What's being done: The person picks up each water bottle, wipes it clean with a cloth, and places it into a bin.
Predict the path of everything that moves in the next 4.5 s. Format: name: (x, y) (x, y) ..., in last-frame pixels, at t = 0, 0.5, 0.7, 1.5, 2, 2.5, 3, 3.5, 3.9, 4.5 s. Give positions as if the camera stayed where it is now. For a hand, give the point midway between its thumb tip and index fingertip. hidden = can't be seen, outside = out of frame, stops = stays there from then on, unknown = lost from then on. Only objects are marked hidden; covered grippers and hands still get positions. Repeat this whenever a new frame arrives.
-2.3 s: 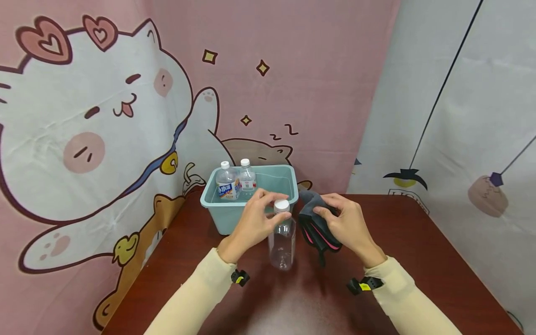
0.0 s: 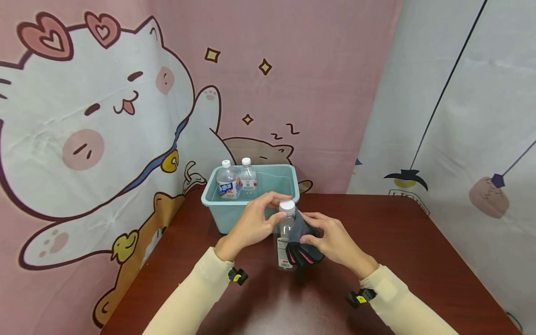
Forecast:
dark gray cloth with pink lining: (303, 242) (302, 258) (303, 264) (298, 243) (296, 238) (293, 239) (292, 240) (291, 238) (289, 239) (300, 239)
right hand: (305, 227) (305, 243) (303, 246) (305, 229) (309, 220) (301, 223) (299, 221) (302, 222) (297, 220) (303, 224)

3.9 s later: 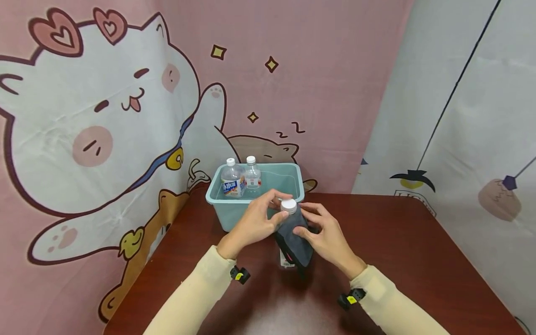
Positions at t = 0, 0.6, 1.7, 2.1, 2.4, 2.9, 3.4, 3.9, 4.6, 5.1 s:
dark gray cloth with pink lining: (294, 238) (304, 239) (314, 267) (313, 251) (309, 242) (303, 236) (308, 241) (313, 261) (317, 275) (313, 250)
right hand: (302, 220) (307, 224) (308, 250) (310, 233) (305, 221) (303, 212) (306, 221) (311, 245) (311, 260) (310, 232)

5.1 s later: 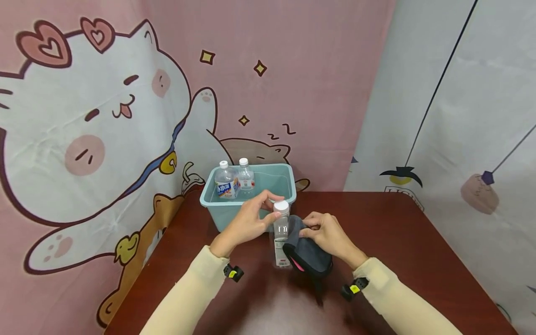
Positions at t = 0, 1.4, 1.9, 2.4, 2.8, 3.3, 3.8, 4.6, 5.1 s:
clear square bottle with white cap: (281, 237) (282, 237) (274, 206) (268, 162) (267, 160) (263, 175) stops
dark gray cloth with pink lining: (306, 248) (310, 231) (320, 230) (325, 230) (327, 231) (327, 231) (328, 232) (331, 237) (339, 233)
left hand: (289, 208) (289, 207) (275, 166) (265, 121) (268, 128) (269, 153) (266, 158) (264, 157) (267, 160)
right hand: (303, 231) (312, 211) (323, 210) (329, 209) (330, 211) (329, 212) (331, 212) (334, 217) (342, 213)

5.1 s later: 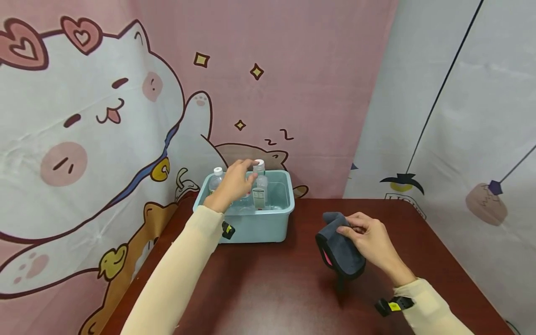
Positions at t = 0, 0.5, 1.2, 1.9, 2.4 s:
dark gray cloth with pink lining: (340, 247) (350, 241) (369, 235) (380, 237) (376, 244)
left hand: (263, 168) (268, 183) (271, 212) (275, 237) (275, 244)
right hand: (343, 226) (355, 220) (375, 214) (381, 220) (375, 228)

